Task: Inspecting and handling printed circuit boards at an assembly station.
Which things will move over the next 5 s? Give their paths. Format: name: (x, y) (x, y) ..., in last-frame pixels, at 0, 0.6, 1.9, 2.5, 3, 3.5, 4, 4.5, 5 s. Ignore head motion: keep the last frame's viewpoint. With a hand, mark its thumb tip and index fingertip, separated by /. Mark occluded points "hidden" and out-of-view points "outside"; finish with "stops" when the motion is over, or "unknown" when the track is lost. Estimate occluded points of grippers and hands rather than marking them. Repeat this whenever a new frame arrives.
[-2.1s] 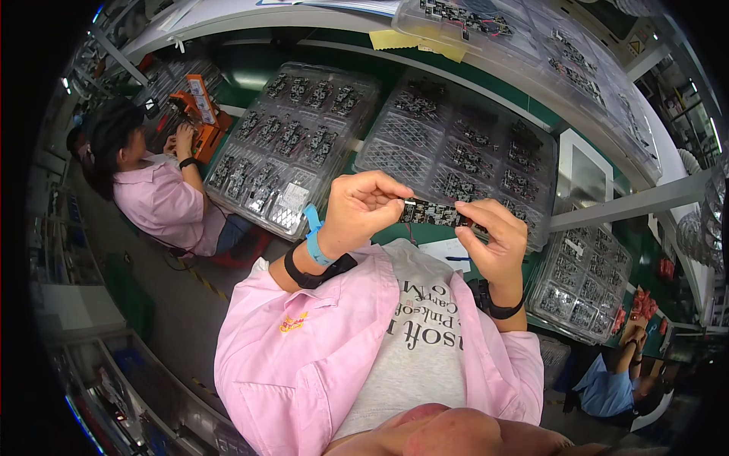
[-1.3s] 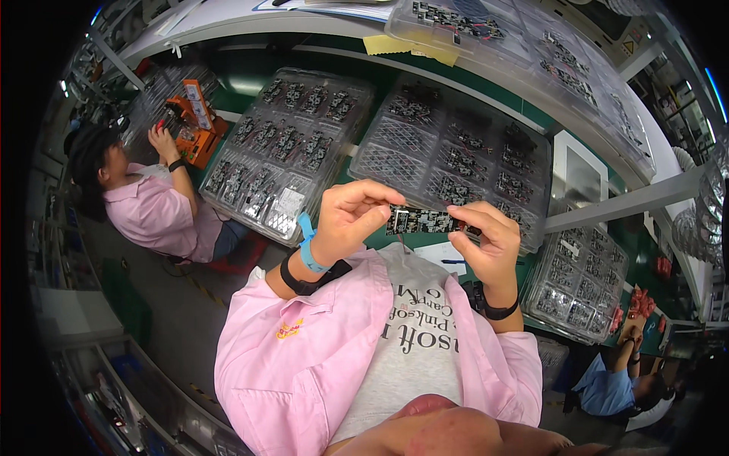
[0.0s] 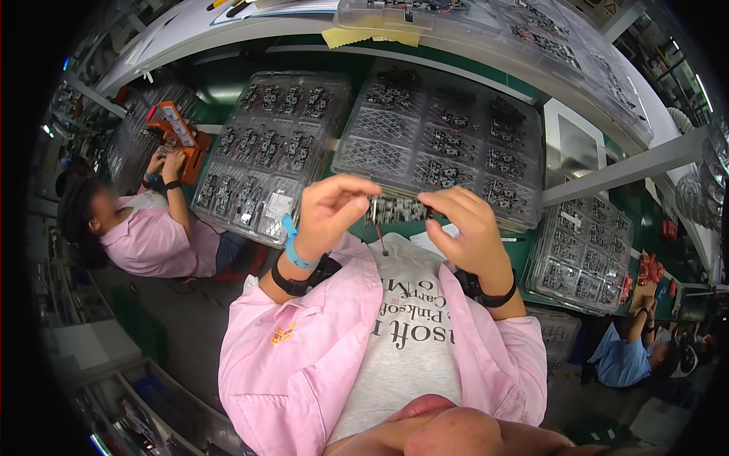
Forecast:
black circuit board with red wires: (400, 210) (454, 118) stops
black circuit board with red wires: hidden hidden (384, 188) (387, 233) (393, 238) (394, 242) (396, 245) (399, 256) (398, 263)
left hand: (362, 201)/(370, 186) (346, 183)/(351, 172) (365, 204)/(362, 150) (365, 263)/(348, 206) (364, 263)/(355, 208) (365, 267)/(356, 207) (362, 272)/(357, 205) (363, 270)/(355, 208) (367, 286)/(362, 226)
right hand: (434, 218)/(430, 196) (475, 118)/(472, 109) (413, 192)/(404, 175) (462, 232)/(437, 220) (459, 245)/(444, 217) (459, 248)/(444, 227) (464, 261)/(447, 235) (459, 280)/(448, 254) (463, 278)/(449, 252)

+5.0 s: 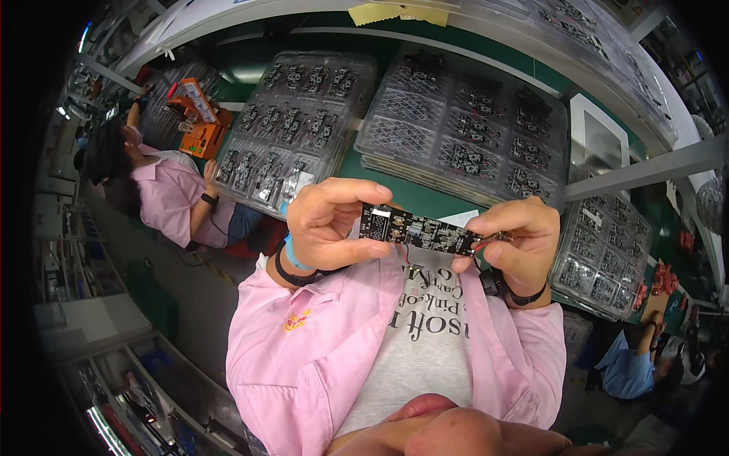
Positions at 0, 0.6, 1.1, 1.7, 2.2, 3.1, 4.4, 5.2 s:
black circuit board with red wires: (418, 231) (426, 214) (437, 206) (431, 208) (428, 197) (423, 241) (408, 191) (424, 188)
left hand: (384, 255)/(383, 190) (404, 240)/(384, 156) (402, 236)/(397, 176) (395, 239)/(388, 177) (392, 221)/(391, 158) (390, 236)/(413, 197) (375, 203)/(371, 156) (394, 206)/(392, 156)
right hand: (486, 252)/(473, 223) (480, 218)/(480, 204) (484, 218)/(491, 213) (479, 219)/(485, 215) (479, 221)/(479, 199) (483, 189)/(475, 185) (476, 204)/(462, 190) (468, 199)/(452, 182)

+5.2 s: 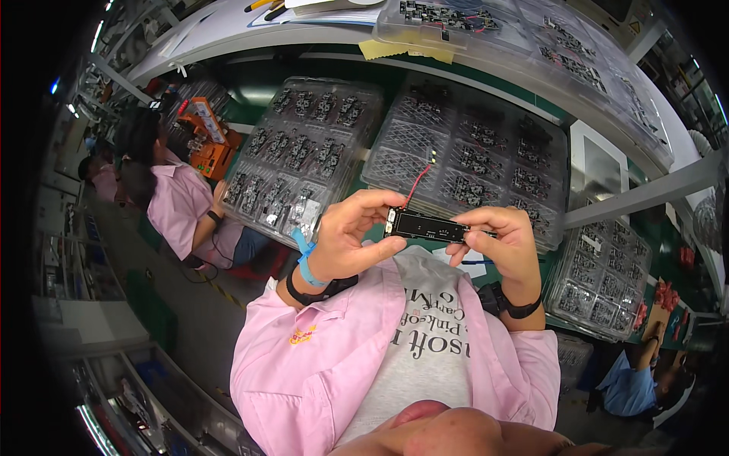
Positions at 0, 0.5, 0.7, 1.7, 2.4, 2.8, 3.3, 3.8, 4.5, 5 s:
black circuit board with red wires: (428, 227) (435, 190) (490, 128) hidden hidden hidden hidden hidden hidden hidden
black circuit board with red wires: hidden hidden hidden hidden (446, 181) (435, 218) (431, 227) (428, 227) (427, 234) (427, 237)
left hand: (400, 243)/(399, 197) (407, 209)/(414, 178) (391, 204)/(393, 177) (387, 190)/(389, 173) (414, 203)/(414, 161) (402, 235)/(402, 197) (398, 245)/(397, 199) (391, 239)/(396, 201) (400, 253)/(396, 212) (399, 258)/(398, 213)
right hand: (469, 237)/(454, 220) (462, 193)/(450, 191) (507, 136)/(506, 127) (437, 110)/(436, 102) (457, 184)/(448, 156) (487, 209)/(469, 201) (478, 226)/(460, 210) (480, 229)/(461, 216) (468, 243)/(467, 237) (469, 245)/(469, 239)

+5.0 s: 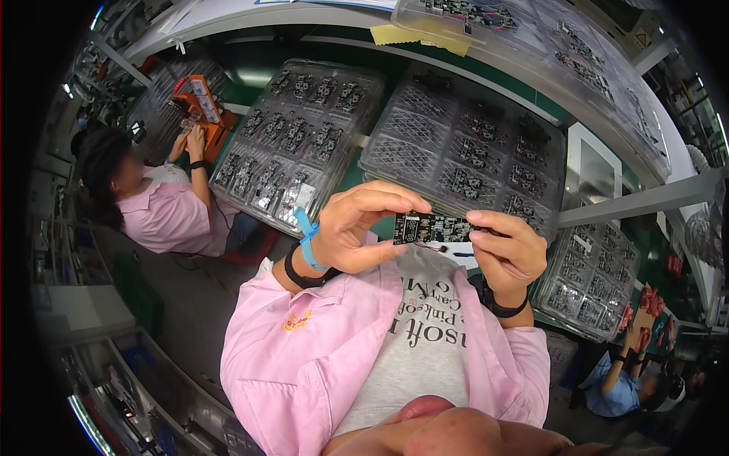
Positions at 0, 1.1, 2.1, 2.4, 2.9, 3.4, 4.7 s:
black circuit board with red wires: (435, 229) (433, 235) (420, 246) (426, 262) (427, 256) (458, 174) hidden
left hand: (405, 249)/(410, 203) (407, 251)/(413, 208) (401, 204)/(407, 242) (417, 221)/(411, 256) (416, 221)/(409, 253) (404, 193)/(404, 206) (383, 184)/(381, 201)
right hand: (475, 239)/(477, 233) (474, 243)/(477, 241) (461, 234)/(453, 212) (476, 215)/(465, 211) (466, 212)/(451, 212) (471, 176)/(467, 182) (432, 85)/(438, 82)

